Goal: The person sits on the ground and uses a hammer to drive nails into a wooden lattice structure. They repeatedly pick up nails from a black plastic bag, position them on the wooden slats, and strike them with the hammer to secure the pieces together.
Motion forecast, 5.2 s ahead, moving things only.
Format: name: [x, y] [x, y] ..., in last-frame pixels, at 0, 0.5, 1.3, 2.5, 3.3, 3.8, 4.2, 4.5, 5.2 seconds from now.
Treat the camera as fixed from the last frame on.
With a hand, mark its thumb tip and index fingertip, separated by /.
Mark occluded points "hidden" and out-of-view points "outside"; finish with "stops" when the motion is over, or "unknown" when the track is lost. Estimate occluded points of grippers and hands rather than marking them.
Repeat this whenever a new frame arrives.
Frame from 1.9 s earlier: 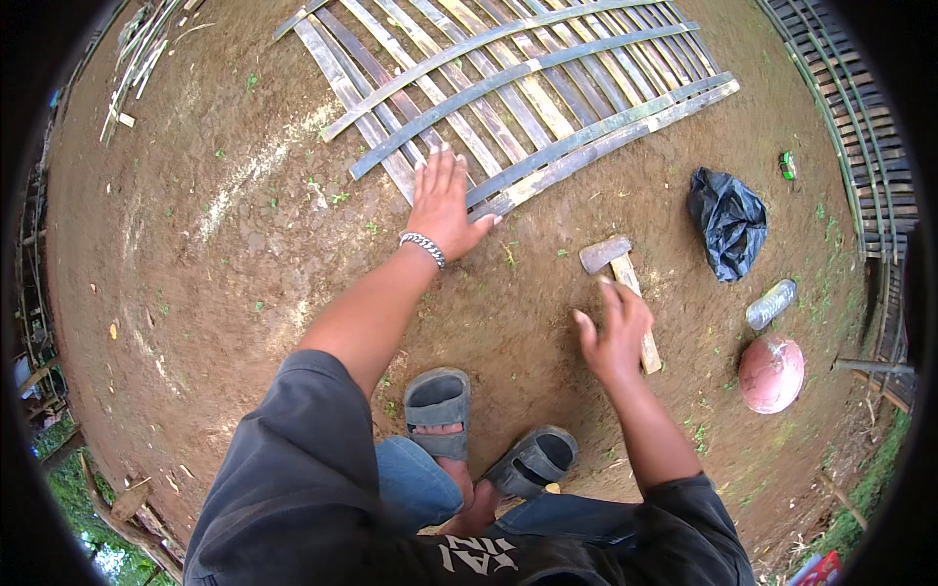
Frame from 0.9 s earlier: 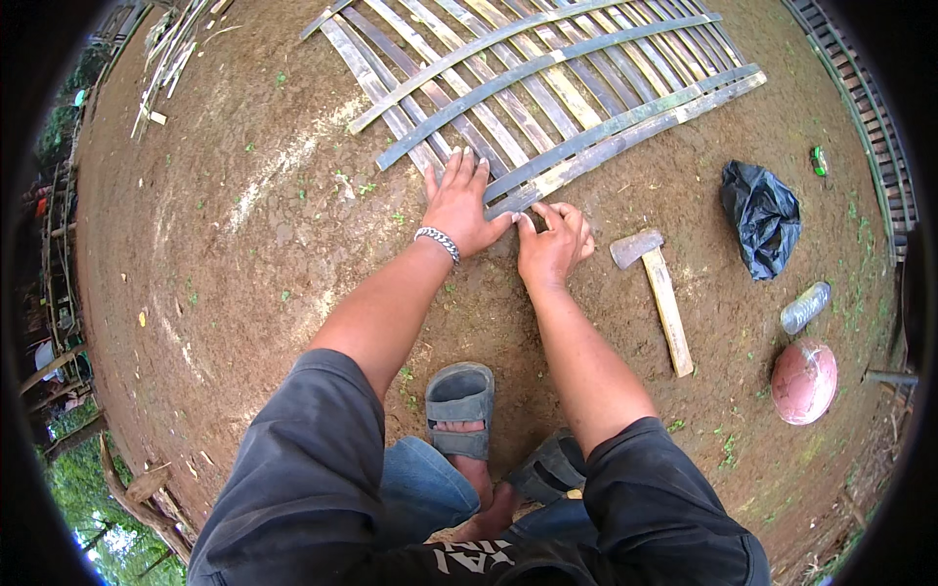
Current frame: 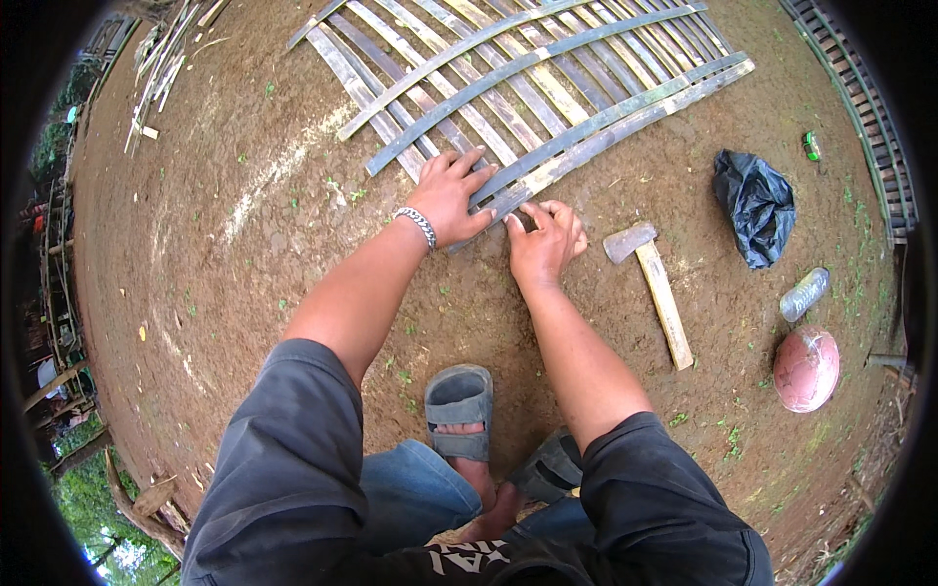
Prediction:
left hand: [490, 213]/[489, 167] [488, 213]/[481, 164] [489, 213]/[480, 165] [488, 212]/[479, 167] [485, 213]/[478, 168] [482, 205]/[475, 166] [483, 192]/[478, 163] [468, 194]/[459, 164] [479, 194]/[473, 163]
right hand: [510, 223]/[522, 208] [508, 224]/[522, 211] [511, 227]/[523, 213] [509, 226]/[524, 212] [507, 225]/[520, 211] [505, 224]/[518, 211] [509, 230]/[528, 208] [706, 220]/[722, 212] [745, 219]/[746, 212]

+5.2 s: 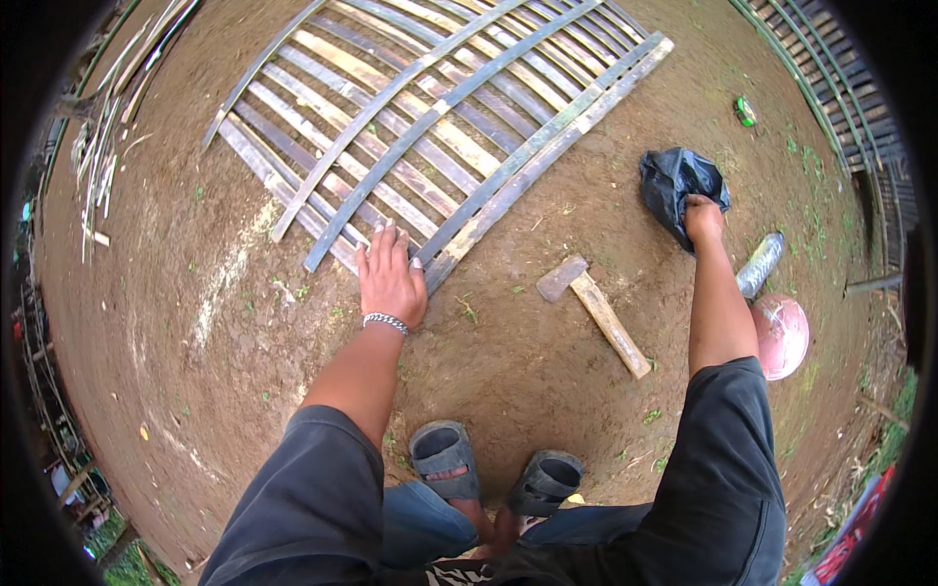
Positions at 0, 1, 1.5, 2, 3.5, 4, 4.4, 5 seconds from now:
left hand: [413, 263]/[400, 234] [416, 264]/[409, 234] [416, 264]/[412, 236] [425, 269]/[418, 248] [428, 273]/[426, 266] [430, 269]/[425, 264] stops
right hand: [686, 207]/[686, 199] [697, 200]/[696, 190] [706, 197]/[707, 192] [523, 244]/[523, 234] [447, 266]/[445, 260] [491, 271]/[494, 251] [596, 312]/[600, 294] [629, 354]/[638, 322]

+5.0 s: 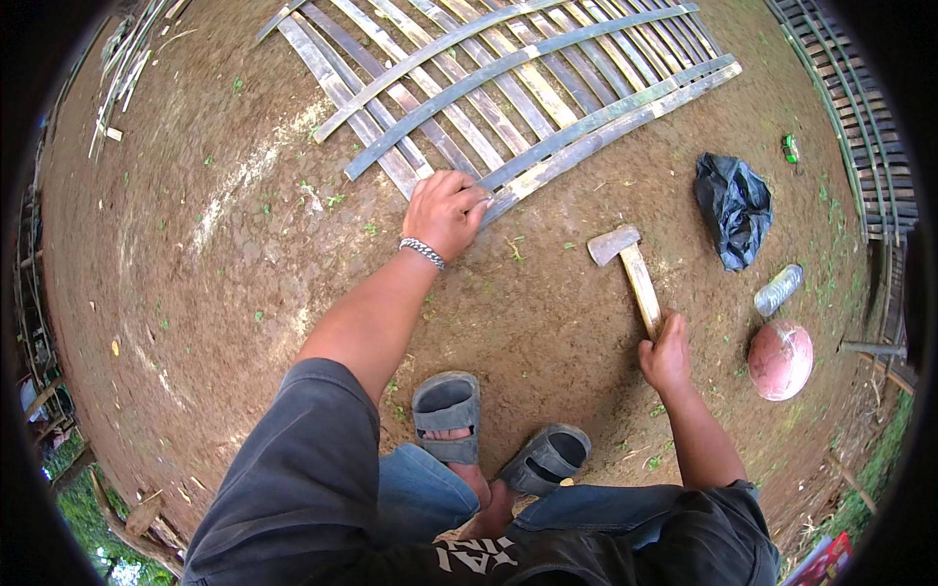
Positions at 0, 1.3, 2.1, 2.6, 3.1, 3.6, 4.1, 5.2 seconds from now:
wooden-handled hatchet hammer: [640, 281] [540, 241] [541, 244] [548, 241] [553, 238] [548, 239] [539, 240] [543, 229]
left hand: [484, 204]/[482, 197] [485, 206]/[484, 204] [485, 206]/[486, 204] [484, 206]/[485, 204] [485, 205]/[484, 201] [486, 206]/[486, 204] [503, 220]/[469, 158] [508, 221]/[473, 159]
right hand: [650, 342]/[665, 312] [575, 310]/[580, 274] [578, 312]/[580, 275] [576, 309]/[580, 270] [580, 309]/[583, 271] [582, 308]/[585, 274] [579, 307]/[579, 270] [584, 303]/[583, 262]

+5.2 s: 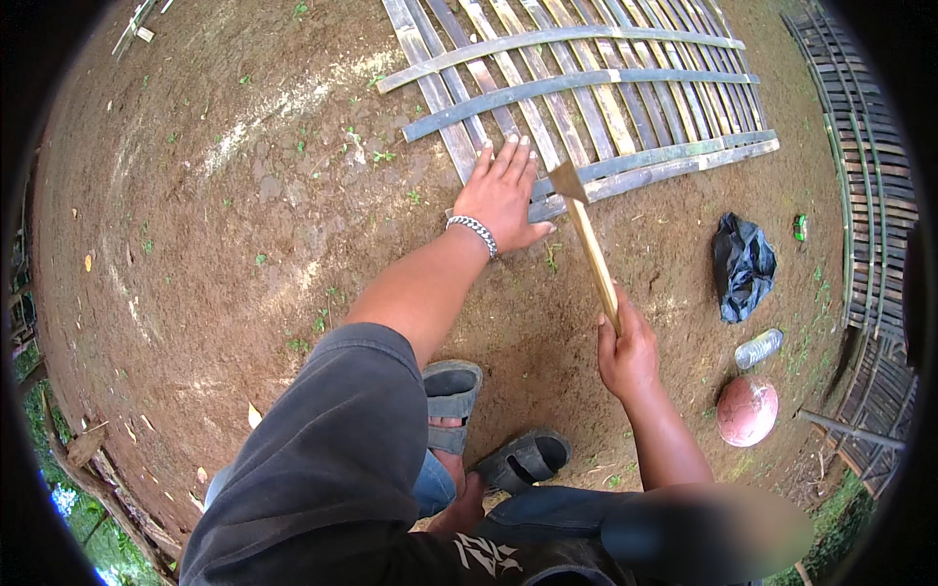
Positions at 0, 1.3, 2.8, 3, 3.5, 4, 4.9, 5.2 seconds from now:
wooden-handled hatchet hammer: [591, 245] [605, 237] [590, 254] [623, 242] [616, 262] [602, 246] [653, 303] [653, 303]
right hand: [603, 321]/[612, 284] [613, 315]/[626, 276] [596, 321]/[610, 290] [601, 317]/[619, 286] [595, 318]/[612, 288] [596, 313]/[609, 284] [608, 325]/[633, 302] [516, 252]/[528, 234]

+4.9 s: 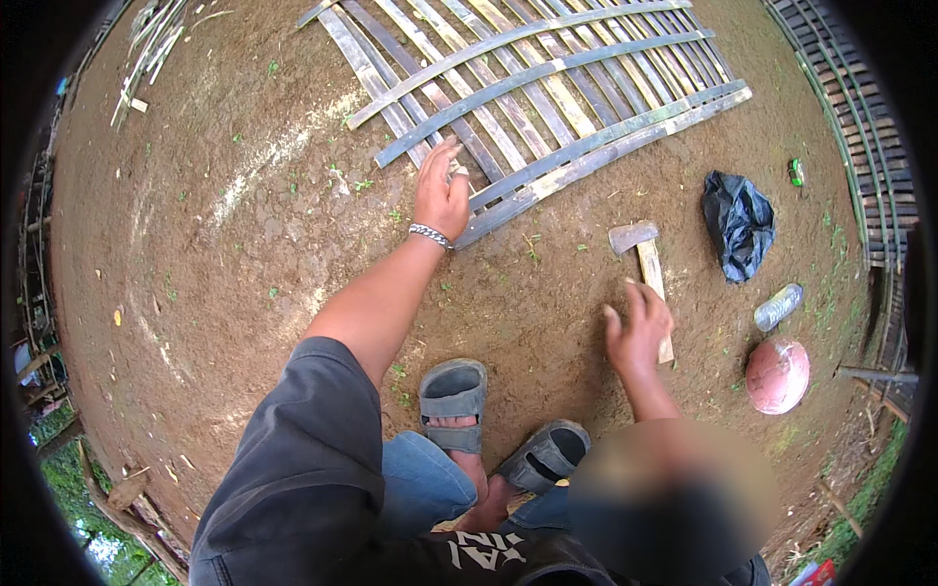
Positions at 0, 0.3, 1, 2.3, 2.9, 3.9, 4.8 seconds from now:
left hand: [460, 175]/[459, 151] [445, 190]/[445, 165] [450, 173]/[459, 166] [457, 181]/[462, 177] [457, 186]/[465, 176] [462, 184]/[464, 177] [468, 248]/[465, 188]
right hand: [612, 309]/[631, 281] [505, 251]/[514, 232] [489, 250]/[496, 230] [489, 243]/[498, 231] [492, 241]/[500, 229] [488, 240]/[497, 228] [496, 233]/[501, 227]

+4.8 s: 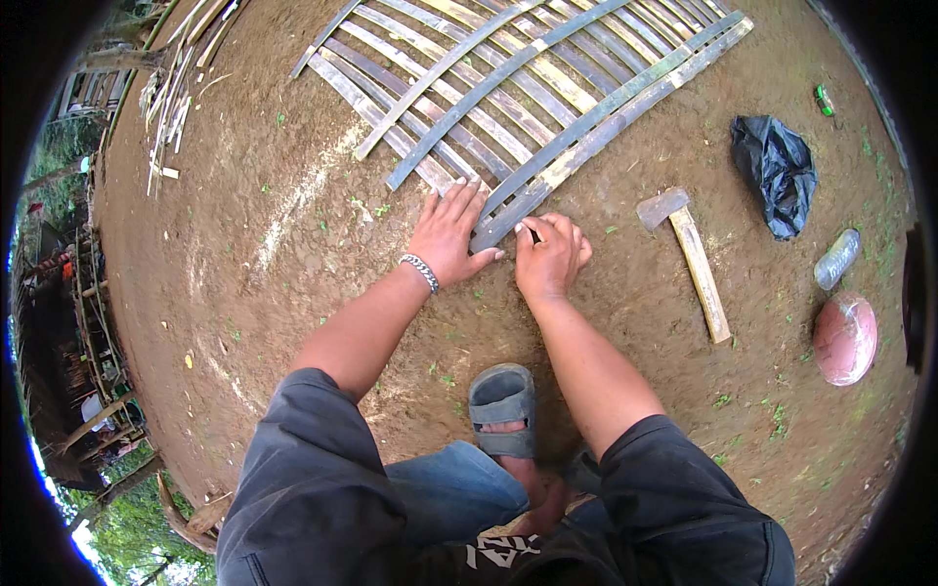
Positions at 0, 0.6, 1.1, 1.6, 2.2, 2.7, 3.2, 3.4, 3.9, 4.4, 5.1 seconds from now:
left hand: [495, 251]/[480, 192] [498, 249]/[480, 189] [495, 249]/[481, 185] [501, 248]/[486, 181] [506, 249]/[488, 185] [505, 250]/[487, 187] [493, 201]/[479, 176] [485, 205]/[477, 182] [477, 203]/[472, 183] [483, 209]/[478, 184] [489, 209]/[487, 187]
right hand: [521, 231]/[525, 224] [518, 237]/[529, 224] [520, 235]/[528, 221] [528, 238]/[536, 218] [548, 223]/[552, 204] [537, 214]/[544, 187] [514, 217]/[522, 186] [523, 210]/[533, 179] [768, 183]/[768, 177] [766, 179]/[767, 181] [588, 211]/[584, 201]

